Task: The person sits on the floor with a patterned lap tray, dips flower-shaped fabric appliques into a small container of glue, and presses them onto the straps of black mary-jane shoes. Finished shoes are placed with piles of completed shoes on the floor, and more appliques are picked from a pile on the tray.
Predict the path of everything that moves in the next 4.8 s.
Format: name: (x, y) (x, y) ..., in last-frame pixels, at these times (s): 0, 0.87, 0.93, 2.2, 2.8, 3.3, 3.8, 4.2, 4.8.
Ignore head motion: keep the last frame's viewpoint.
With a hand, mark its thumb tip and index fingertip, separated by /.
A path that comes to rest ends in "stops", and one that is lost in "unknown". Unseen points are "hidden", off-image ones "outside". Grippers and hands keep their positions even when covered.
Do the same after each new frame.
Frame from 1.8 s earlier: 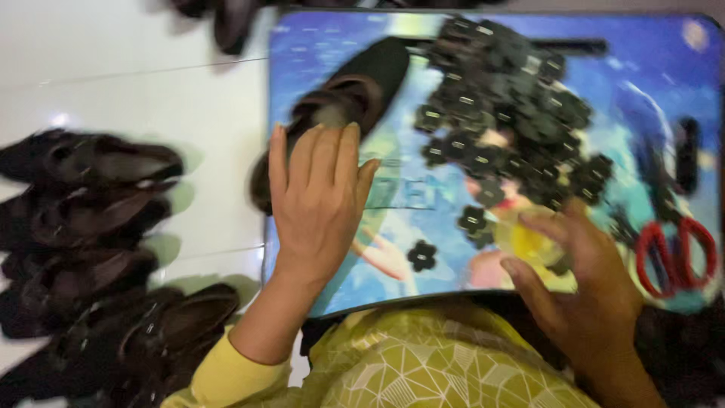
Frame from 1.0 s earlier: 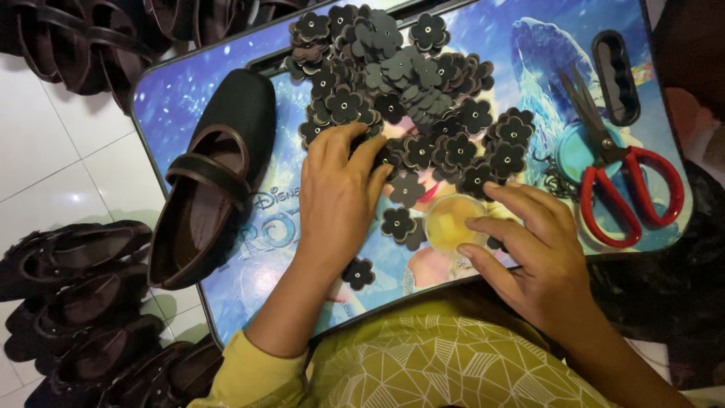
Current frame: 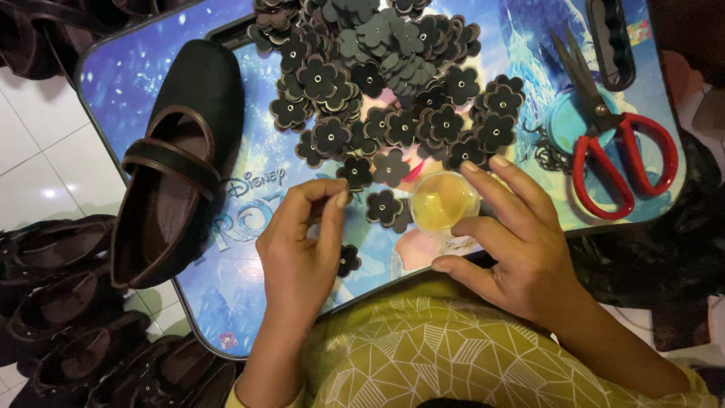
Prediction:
black mary-jane shoe: (179, 164) (179, 164) (179, 164) (179, 164) (200, 153) (224, 201) (222, 214) (238, 206) (228, 215)
black flower applique: (344, 196) (417, 231) (419, 232) (416, 246) (307, 217) (256, 248) (259, 250) (262, 252) (238, 259)
left hand: (342, 199)/(336, 187) (395, 239)/(365, 171) (396, 239)/(364, 170) (399, 236)/(366, 164) (257, 167)/(236, 174) (313, 247)/(279, 213) (315, 243)/(300, 213) (301, 230)/(296, 222) (291, 227)/(280, 234)
right hand: (438, 261)/(462, 229) (456, 242)/(434, 226) (453, 241)/(431, 225) (459, 242)/(455, 221) (362, 189)/(326, 89) (317, 205)/(247, 118) (327, 208)/(270, 135) (321, 214)/(267, 147) (307, 231)/(248, 139)

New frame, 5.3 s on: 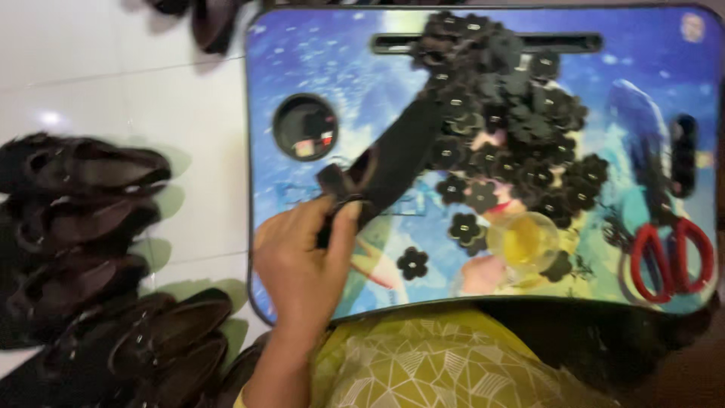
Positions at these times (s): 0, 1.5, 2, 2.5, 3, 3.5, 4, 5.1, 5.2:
black mary-jane shoe: (374, 170) (319, 146) (319, 146) (319, 146) (319, 146) (319, 146) (319, 146) (328, 135) (327, 146)
black flower applique: (351, 205) (352, 172) (352, 172) (352, 172) (352, 172) (352, 172) (352, 172) (328, 90) hidden
black flower applique: (451, 188) (446, 185) (452, 221) (490, 251) (494, 262) (481, 265) (479, 272) (508, 260) (503, 257)
left hand: (357, 208)/(339, 211) (427, 213)/(429, 193) (409, 220)/(411, 211) (447, 249)/(432, 196) (455, 258)/(441, 197) (447, 257)/(430, 198) (447, 257)/(432, 200) (322, 141)/(304, 128) (349, 180)/(328, 154)
right hand: (629, 290)/outside (461, 286)/(486, 249) (478, 315)/(503, 278) (517, 328)/(508, 296) (494, 300)/(482, 277) (494, 297)/(479, 276) (499, 301)/(498, 290) (521, 263)/(565, 220) (522, 261)/(568, 216)

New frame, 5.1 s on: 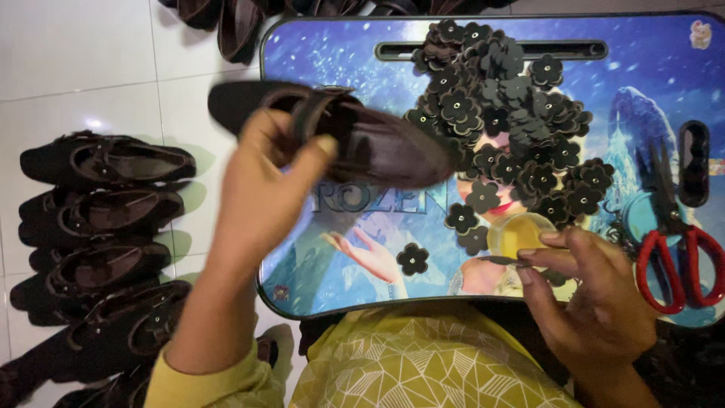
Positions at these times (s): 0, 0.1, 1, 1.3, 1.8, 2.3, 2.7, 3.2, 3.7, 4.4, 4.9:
black mary-jane shoe: (334, 134) (333, 144) (359, 223) (357, 225) (355, 224) (353, 225) (354, 223) (338, 199) (324, 204) (303, 158) (312, 158)
black flower applique: (334, 92) hidden hidden hidden hidden hidden hidden (309, 170) (298, 175) (276, 136) (290, 130)
black flower applique: (506, 261) (501, 257) (378, 250) (378, 247) (376, 242) (374, 246) (377, 254) (359, 234) (346, 235) (324, 192) (338, 186)
left hand: (330, 140)/(314, 129) (355, 178)/(337, 154) (389, 283)/(368, 248) (405, 272)/(375, 247) (397, 258)/(373, 258) (394, 257)/(372, 262) (392, 263)/(368, 266) (378, 232)/(346, 246) (353, 241)/(322, 239) (323, 203)/(266, 206) (403, 174)/(423, 142)
right hand: (524, 267)/(568, 224) (526, 266)/(570, 219) (421, 246)/(400, 165) (422, 244)/(398, 169) (420, 246)/(393, 171) (422, 249)/(397, 174) (430, 268)/(420, 170) (521, 281)/(553, 186) (544, 288)/(586, 214) (519, 284)/(538, 246) (475, 286)/(498, 248)

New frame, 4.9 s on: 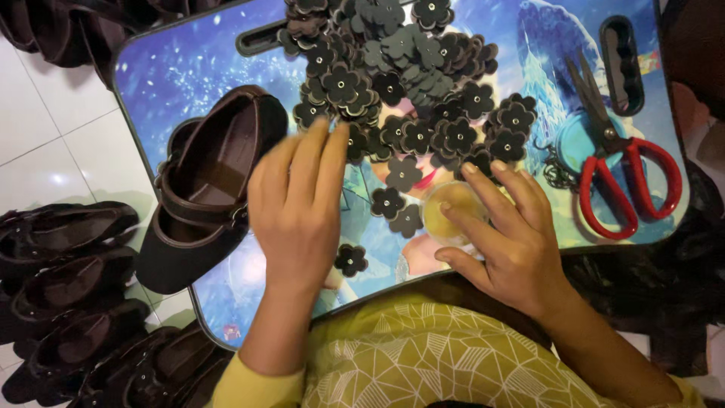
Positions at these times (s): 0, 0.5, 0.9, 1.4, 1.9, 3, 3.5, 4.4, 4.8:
black flower applique: hidden hidden hidden hidden (420, 199) (424, 226) (420, 230) (402, 254) (344, 200)
left hand: (325, 167)/(331, 129) (333, 118)/(339, 78) (338, 118)/(345, 85) (340, 116)/(346, 76) (406, 207)/(413, 163) (397, 237)/(362, 161) (391, 243)/(358, 164) (371, 253)/(352, 173) (269, 213)/(237, 206)
right hand: (439, 253)/(451, 209) (447, 269)/(473, 239) (470, 292)/(480, 253) (479, 273)/(483, 243) (473, 238)/(445, 217) (454, 254)/(428, 238) (457, 248)/(435, 237) (437, 232)/(423, 190) (380, 186)/(334, 99)

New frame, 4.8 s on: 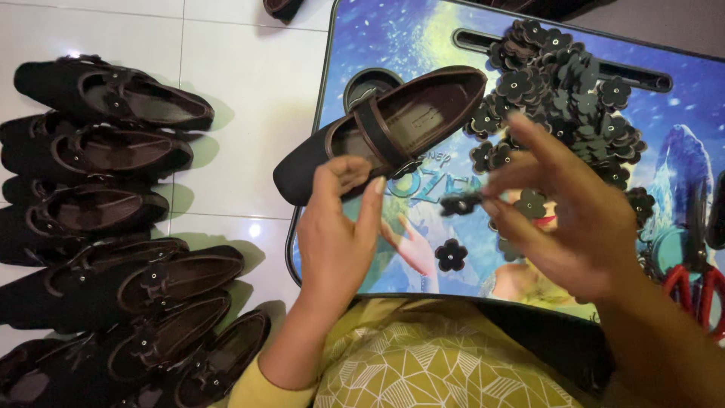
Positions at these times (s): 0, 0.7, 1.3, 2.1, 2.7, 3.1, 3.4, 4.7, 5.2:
black mary-jane shoe: (379, 134) (367, 140) (365, 134) (369, 132) (378, 132) (355, 138) (348, 140) (359, 127) (359, 127)
black flower applique: (406, 167) (408, 153) (407, 151) (408, 156) (391, 178) (373, 178) (370, 183) (382, 166) (382, 166)
black flower applique: (461, 203) (396, 127) (395, 120) (394, 126) (373, 155) (343, 158) (346, 167) (346, 146) (346, 146)
black flower applique: hidden hidden hidden hidden hidden hidden hidden (462, 213) (438, 217)
left hand: (380, 181)/(357, 161) (358, 85)/(343, 46) (390, 129)/(331, 40) (389, 139)/(331, 49) (382, 159)/(326, 71) (346, 161)/(309, 92) (350, 169)/(316, 95) (456, 219)/(451, 211) (435, 225)/(435, 214)
right hand: (493, 207)/(522, 118) (424, 119)/(394, 23) (415, 116)/(387, 27) (411, 119)/(387, 33) (592, 120)/(644, 11) (564, 118)/(605, 38) (490, 114)/(491, 29) (494, 298)/(522, 263) (493, 305)/(527, 279)

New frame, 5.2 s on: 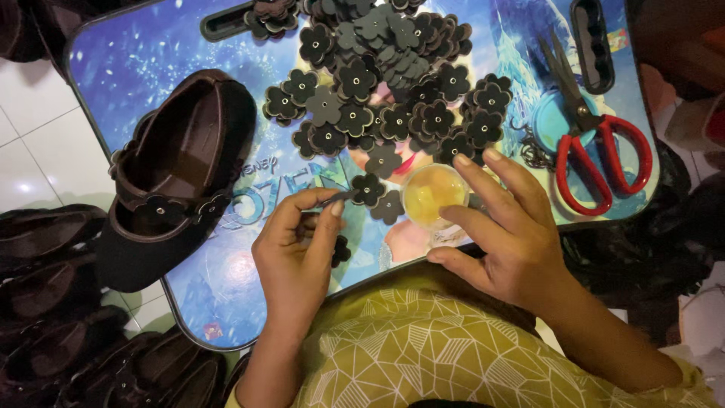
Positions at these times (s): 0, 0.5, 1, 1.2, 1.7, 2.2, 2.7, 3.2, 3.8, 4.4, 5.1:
black flower applique: (339, 198) (375, 203) (385, 206) (401, 205) (418, 213) (398, 211) (388, 211) (389, 212) (414, 222) (399, 215) (395, 234)
left hand: (339, 208)/(335, 196) (369, 214)/(363, 179) (372, 216)/(339, 164) (383, 222)/(344, 161) (396, 226)/(348, 157) (375, 224)/(332, 161) (367, 223)/(337, 169) (369, 223)/(338, 169) (389, 230)/(355, 164) (380, 225)/(346, 164) (365, 236)/(347, 168)
right hand: (430, 253)/(448, 212) (447, 279)/(457, 250) (467, 252)/(452, 235) (467, 251)/(449, 236) (446, 236)/(422, 211) (457, 231)/(439, 211) (420, 244)/(449, 218) (428, 258)/(467, 237) (442, 250)/(414, 227) (445, 249)/(417, 224) (420, 217)/(401, 197)

